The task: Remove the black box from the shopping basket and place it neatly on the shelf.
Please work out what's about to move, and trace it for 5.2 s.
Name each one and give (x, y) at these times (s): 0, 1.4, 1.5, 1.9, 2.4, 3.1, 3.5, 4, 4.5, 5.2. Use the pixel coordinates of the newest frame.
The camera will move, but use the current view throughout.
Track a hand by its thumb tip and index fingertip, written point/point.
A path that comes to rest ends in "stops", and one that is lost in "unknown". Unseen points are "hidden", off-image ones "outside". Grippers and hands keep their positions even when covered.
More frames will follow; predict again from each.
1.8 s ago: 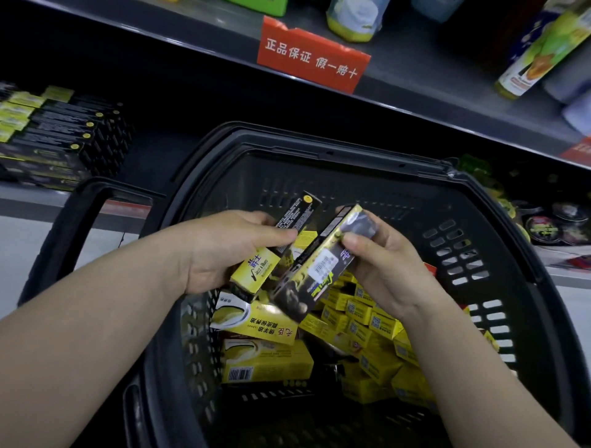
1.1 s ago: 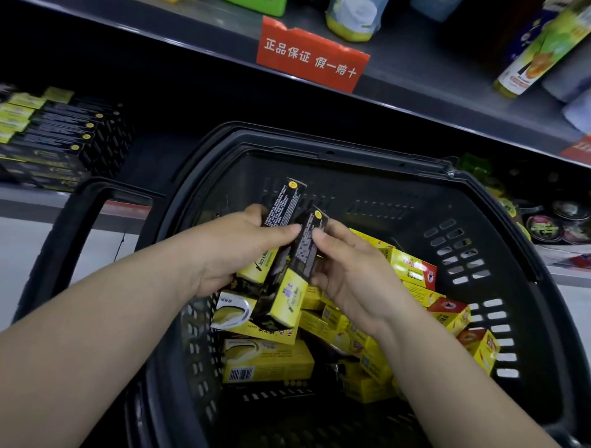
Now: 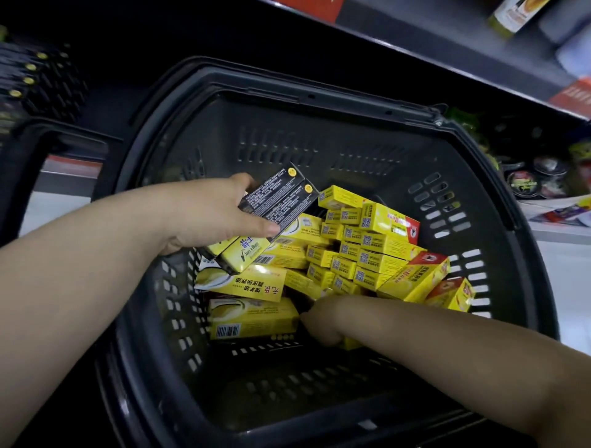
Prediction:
black and yellow box: (256, 203) (256, 192) (254, 181) (236, 145) outside outside outside outside outside outside
black and yellow box: (272, 222) (274, 210) (276, 196) (269, 152) (27, 24) outside outside outside outside outside
black and yellow box: hidden (311, 249) (321, 225) (306, 154) (162, 50) (37, 76) outside (35, 77) (28, 60) outside
left hand: (285, 228)/(273, 195) (282, 225)/(275, 205) (283, 215)/(280, 200) (281, 156)/(281, 144) (8, 2)/(73, 42) outside outside outside outside outside
right hand: (321, 342)/(311, 329) (311, 263)/(300, 244) (321, 222)/(300, 211) (284, 142)/(283, 130) (124, 10)/(111, 50) (12, 26)/(24, 27) outside outside outside/(3, 28) (7, 17)/outside

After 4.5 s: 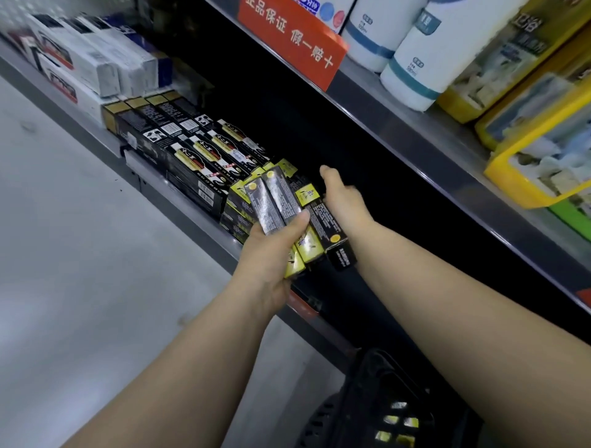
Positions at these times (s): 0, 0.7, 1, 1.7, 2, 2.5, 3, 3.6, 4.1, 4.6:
black and yellow box: (272, 223) (248, 216) (245, 217) (264, 216) (262, 219) (266, 214) (285, 210) (308, 165) (308, 165) (306, 170)
black and yellow box: (293, 214) (269, 212) (266, 214) (288, 205) (313, 214) (305, 175) (300, 174) stops
black and yellow box: (324, 222) (312, 168) (296, 174) (297, 179) stops
left hand: (316, 208)/(283, 214) (275, 218)/(256, 213) (275, 222)/(260, 217) (295, 210)/(291, 210) (289, 198)/(290, 213) (272, 211)/(263, 214) (285, 208)/(272, 197) (283, 229)/(264, 201) (287, 230)/(264, 199) (290, 235)/(266, 200)
right hand: (318, 166)/(319, 192) (318, 179)/(320, 164) (302, 179)/(300, 170) (297, 223)/(271, 163) (310, 224)/(313, 187) (319, 183)/(317, 174) (294, 210)/(279, 178) (324, 171)/(318, 159) (318, 177)/(322, 169) (320, 184)/(338, 160)

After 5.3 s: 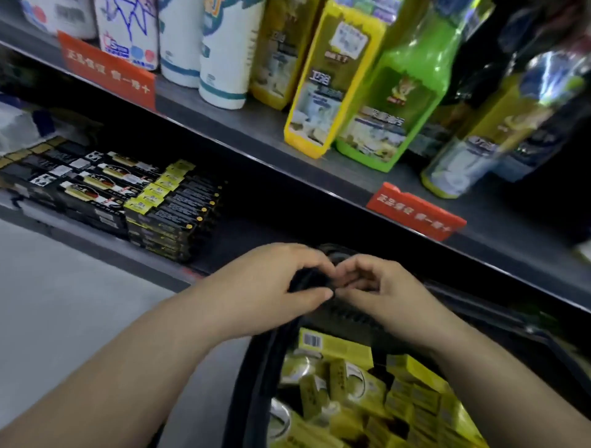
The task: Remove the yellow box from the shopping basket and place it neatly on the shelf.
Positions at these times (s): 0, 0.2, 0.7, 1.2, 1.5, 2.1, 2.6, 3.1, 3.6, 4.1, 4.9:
yellow box with red end: hidden hidden (507, 438) (487, 437) (502, 415) outside outside outside outside outside outside
left hand: (339, 289)/(349, 270) (400, 371)/(408, 343) outside/(483, 382) (471, 421)/(452, 383) (487, 430)/(473, 398) outside outside outside outside outside outside
right hand: (334, 294)/(328, 284) (399, 375)/(392, 371) outside outside outside outside/(463, 440) outside outside outside outside outside

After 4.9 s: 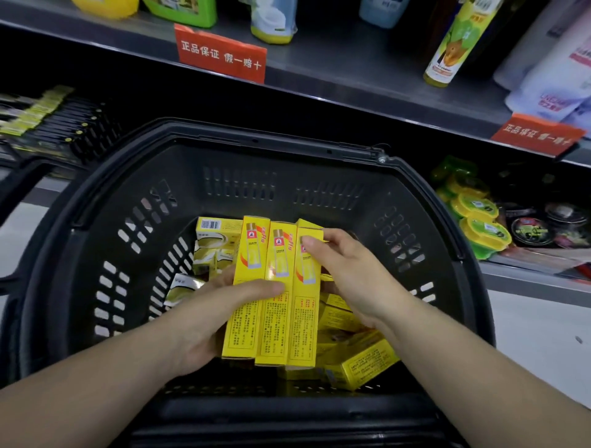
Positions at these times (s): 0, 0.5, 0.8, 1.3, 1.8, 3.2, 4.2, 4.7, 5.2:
yellow box with red end: (247, 287) (230, 259) (73, 180) (71, 184) (64, 172) (106, 203) (153, 153) (164, 162) (144, 158)
yellow box with red end: (277, 293) (251, 259) (73, 165) (52, 164) (47, 148) (145, 154) (123, 164) stops
yellow box with red end: (306, 296) (283, 267) (218, 182) (123, 127) (119, 140) (113, 175) stops
left hand: (284, 298)/(288, 272) (270, 277)/(260, 242) (83, 174)/(76, 161) (59, 156)/(64, 162) (52, 143)/(55, 148) (70, 175)/(74, 179) (98, 167)/(109, 172) (126, 186)/(116, 177) (115, 151)/(123, 137)
right hand: (300, 236)/(298, 234) (250, 270)/(257, 225) (197, 171)/(202, 179) (129, 129)/(126, 134) (115, 135)/(134, 131) (153, 157)/(155, 142) (138, 159)/(137, 151) (153, 162)/(145, 147) (137, 149)/(125, 146)

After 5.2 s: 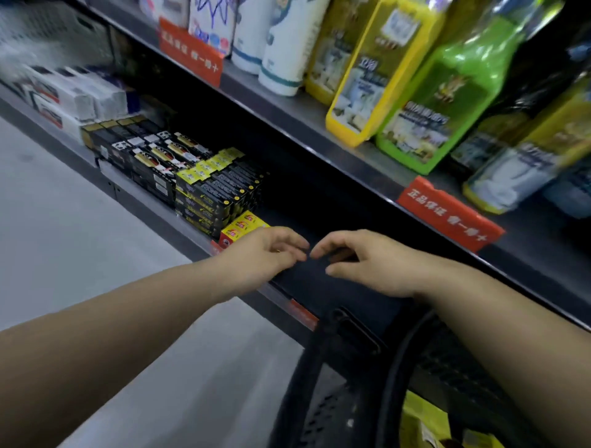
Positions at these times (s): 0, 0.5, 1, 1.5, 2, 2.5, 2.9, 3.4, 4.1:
left hand: (294, 257)/(312, 250) outside outside outside outside outside outside outside outside
right hand: (323, 270)/(309, 259) outside outside outside outside outside outside outside outside

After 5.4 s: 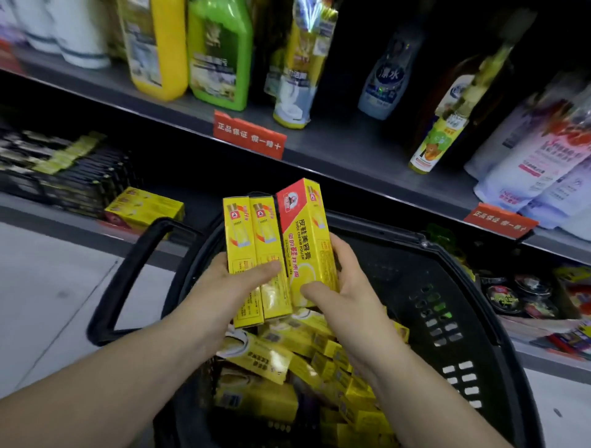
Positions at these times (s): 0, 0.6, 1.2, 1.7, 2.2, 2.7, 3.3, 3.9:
yellow box with red end: (242, 261) (81, 184) (86, 211) (98, 203) (108, 209) (128, 203) (174, 164) (161, 178)
yellow box with red end: (270, 257) (108, 178) (105, 204) (112, 191) (174, 178) (157, 184) (151, 184) (151, 184)
yellow box with red end: (307, 242) (157, 167) (160, 194) (147, 192) (131, 189) stops
left hand: (286, 265)/(265, 250) (116, 177)/(117, 182) (110, 207)/(105, 206) (111, 192)/(122, 195) (115, 200)/(125, 204) (132, 201)/(129, 206) (148, 215)/(143, 202) (148, 224)/(146, 204)
right hand: (299, 283)/(308, 230) (158, 162)/(177, 171) (169, 199)/(170, 188) (110, 216)/(109, 204) (176, 185)/(187, 170) (172, 191)/(168, 186) (183, 170)/(191, 154) (179, 187)/(167, 174)

